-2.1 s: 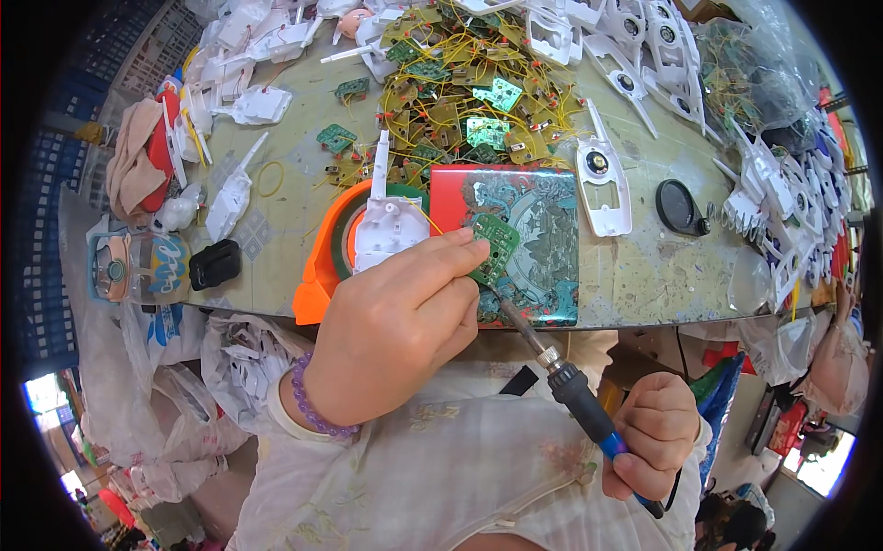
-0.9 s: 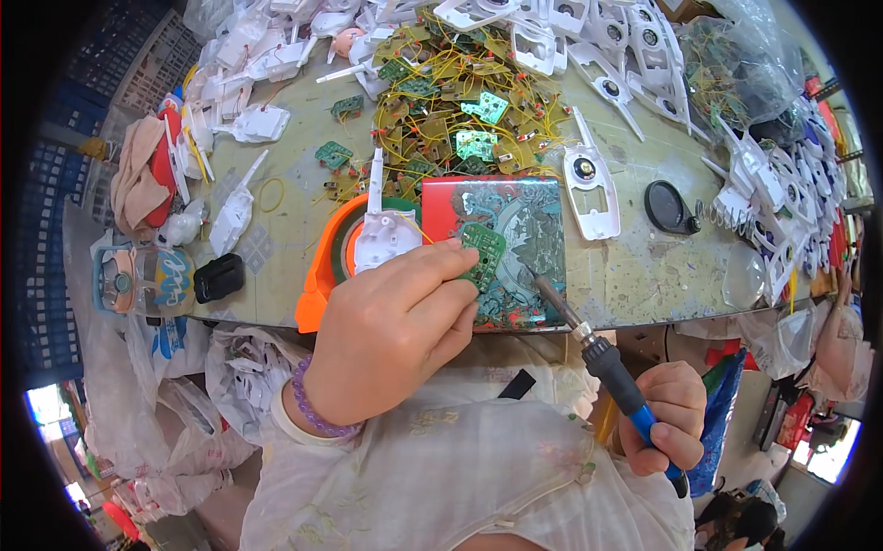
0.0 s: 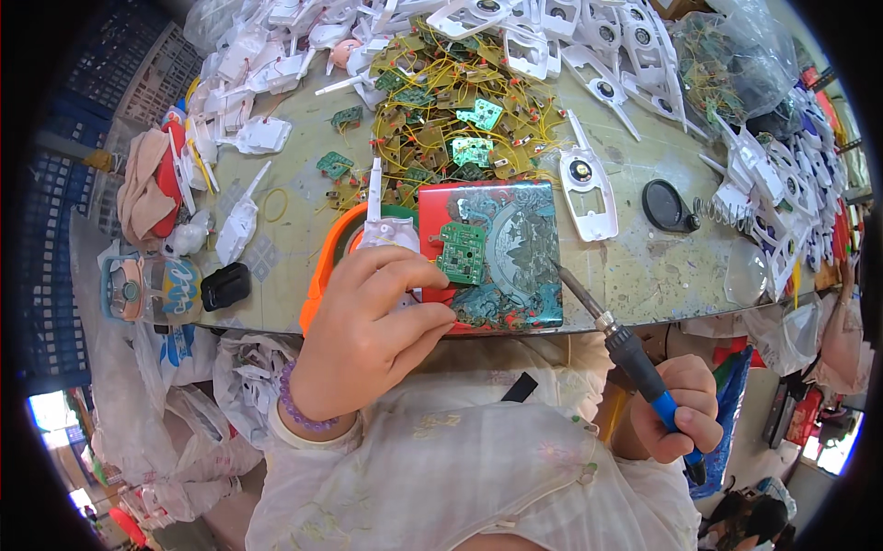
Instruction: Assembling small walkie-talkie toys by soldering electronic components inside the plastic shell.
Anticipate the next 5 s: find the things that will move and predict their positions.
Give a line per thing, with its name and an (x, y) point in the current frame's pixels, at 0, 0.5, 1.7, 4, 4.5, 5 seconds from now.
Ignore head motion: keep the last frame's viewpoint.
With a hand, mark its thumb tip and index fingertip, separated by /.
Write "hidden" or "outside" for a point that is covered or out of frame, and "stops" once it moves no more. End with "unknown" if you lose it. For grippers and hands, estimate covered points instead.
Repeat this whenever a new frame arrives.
blue and black soldering iron: (629, 355) (614, 360) (579, 349) (573, 357) stops
left hand: (434, 327)/(441, 310) (448, 292)/(449, 288) (447, 293)/(444, 292) unknown
right hand: (675, 462)/(680, 417) (671, 461)/(671, 418) (648, 454)/(648, 404) (612, 461)/(632, 415) stops

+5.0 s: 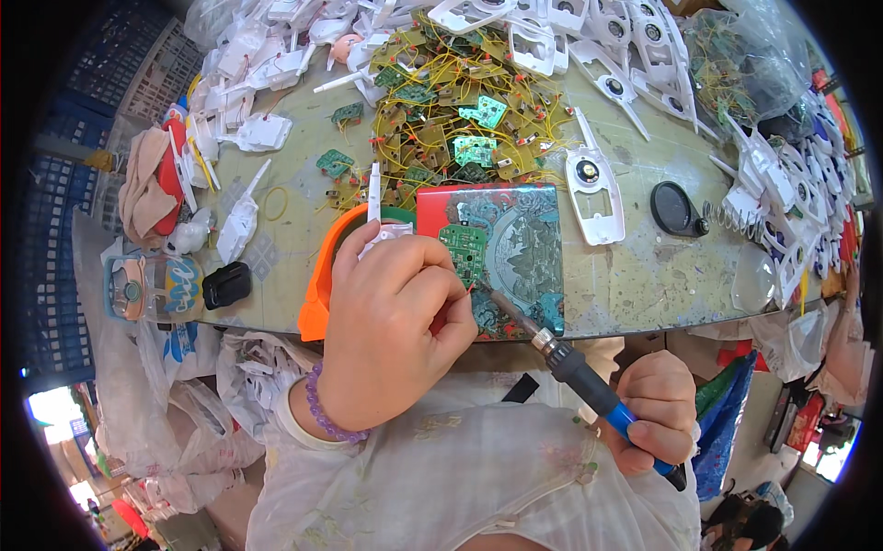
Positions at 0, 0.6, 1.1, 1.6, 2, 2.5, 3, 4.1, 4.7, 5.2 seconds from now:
blue and black soldering iron: (575, 373) (637, 356) (814, 314) (757, 220) stops
green circuit board with yellow wires: hidden (460, 254) (456, 253) (463, 255) (453, 253) (390, 252) (366, 246) hidden hidden hidden
white walkie-talkie back shell: (388, 237) (388, 237) (388, 237) (388, 237) (388, 237) (392, 303) (386, 297) (374, 250) (384, 266) (385, 265)
white front shell with speaker: (593, 189) (593, 189) (593, 189) (593, 189) (593, 189) (593, 189) (593, 189) (593, 189) (613, 188) (500, 276)
right hand: (611, 474)/(634, 430) (673, 459)/(681, 411) (830, 365)/(820, 351) (795, 212)/(782, 214) (684, 265)/(692, 268) (434, 290)/(424, 237) (470, 286)/(469, 274) (510, 291)/(509, 269) (619, 292)/(621, 278) (523, 346)/(515, 325)

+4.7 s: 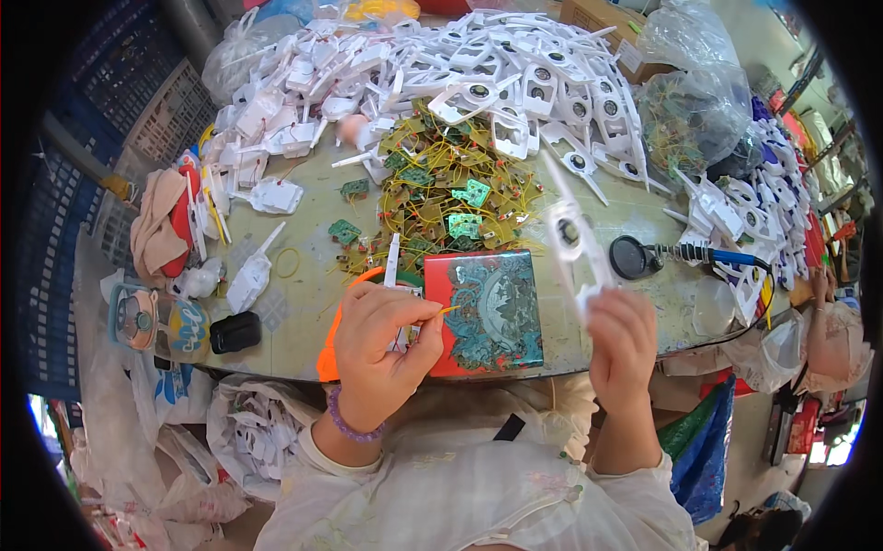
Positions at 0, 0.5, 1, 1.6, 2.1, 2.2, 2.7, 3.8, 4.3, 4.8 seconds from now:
blue and black soldering iron: (701, 253) (701, 253) (701, 253) (701, 253) (701, 253) (702, 255) (718, 360) (583, 366) (576, 373) (570, 374)
white walkie-talkie back shell: (402, 314) (404, 312) (403, 310) (397, 300) (408, 289) stops
white front shell with speaker: (575, 248) (492, 319) (491, 319) (496, 321) (505, 324) stops
left hand: (434, 321)/(433, 311) (449, 334)/(447, 327) (455, 353)/(454, 343) (460, 327)/(461, 319) (473, 325)/(473, 321) (473, 323)/(473, 320) (471, 322)/(470, 319) (470, 324)/(472, 325) stops
right hand: (587, 330)/(587, 317) (513, 372)/(507, 351) (489, 342)/(493, 323) (585, 351)/(594, 342) (730, 250)/(733, 244) (726, 243)/(721, 243) (768, 393)/(760, 382) (636, 438)/(638, 392) (592, 443)/(613, 410) (579, 451)/(603, 419)

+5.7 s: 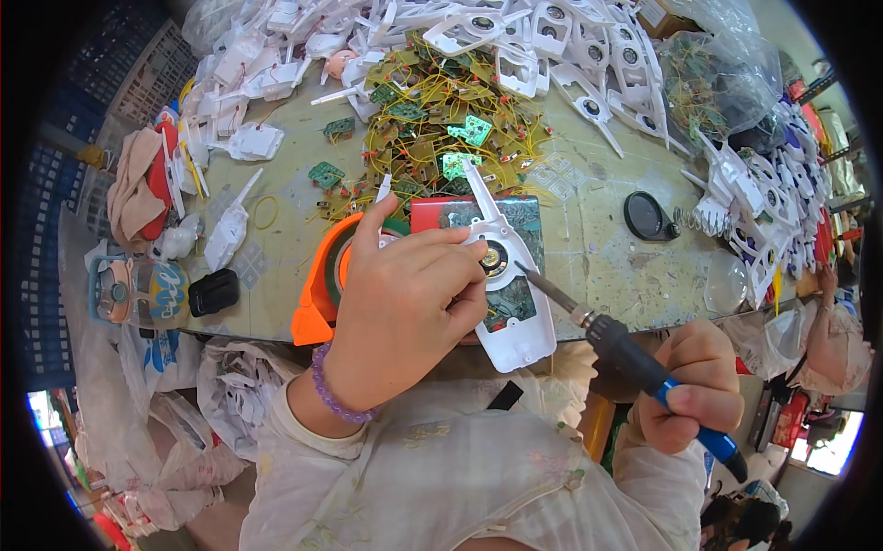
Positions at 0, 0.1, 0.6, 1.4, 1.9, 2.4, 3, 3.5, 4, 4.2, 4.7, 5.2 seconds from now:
blue and black soldering iron: (624, 353) (634, 346) (656, 331) (655, 334) (652, 333) (625, 352) (616, 352) (612, 358) (606, 374) (606, 365) (705, 324) (754, 251)
white front shell with speaker: (506, 285) (506, 285) (499, 288) (494, 288) (491, 290) (493, 289) (496, 289) (495, 289) (495, 290) (491, 289) (497, 292) (484, 294)
left hand: (464, 281)/(466, 282) (463, 283)/(466, 280) (433, 303)/(455, 291) (467, 289)/(472, 278) (468, 295)/(469, 283) (469, 293)/(468, 289) (468, 292)/(469, 292) (469, 293)/(470, 292) (470, 294)/(471, 293) (467, 293)/(468, 292) (473, 292)/(474, 292) (431, 297)/(427, 278)
right hand: (667, 454)/(673, 398) (675, 442)/(681, 389) (711, 398)/(703, 364) (704, 392)/(696, 363) (706, 391)/(694, 363) (678, 419)/(672, 385) (658, 430)/(659, 386) (626, 422)/(645, 397) (600, 437)/(626, 417) (612, 431)/(634, 406) (741, 388)/(733, 363) (795, 261)/(789, 259)

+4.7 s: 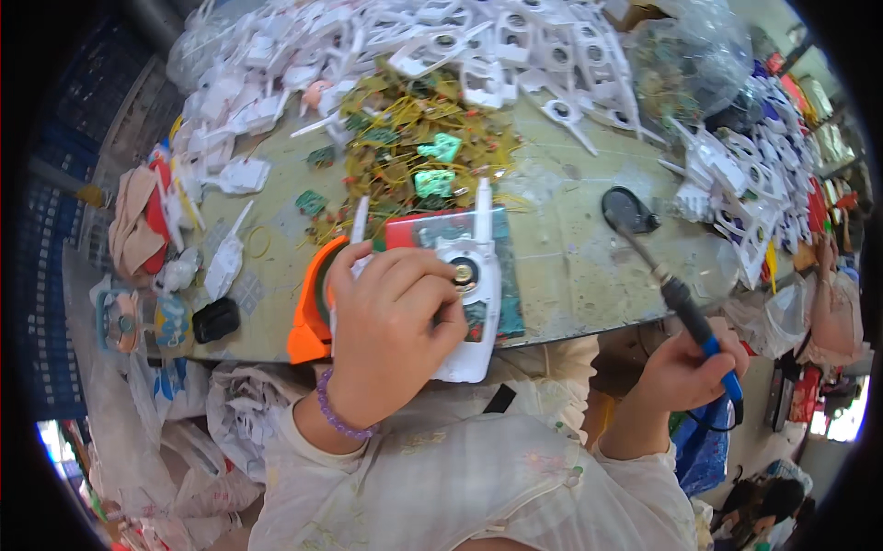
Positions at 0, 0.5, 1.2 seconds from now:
blue and black soldering iron: (684, 307) (736, 228) (699, 212)
white walkie-talkie back shell: (359, 262) (359, 262) (354, 316)
left hand: (446, 301)/(445, 301) (404, 309)/(398, 291) (409, 372)/(351, 304)
right hand: (732, 367)/(722, 343) (780, 231)/(774, 230) (456, 375)/(462, 359)

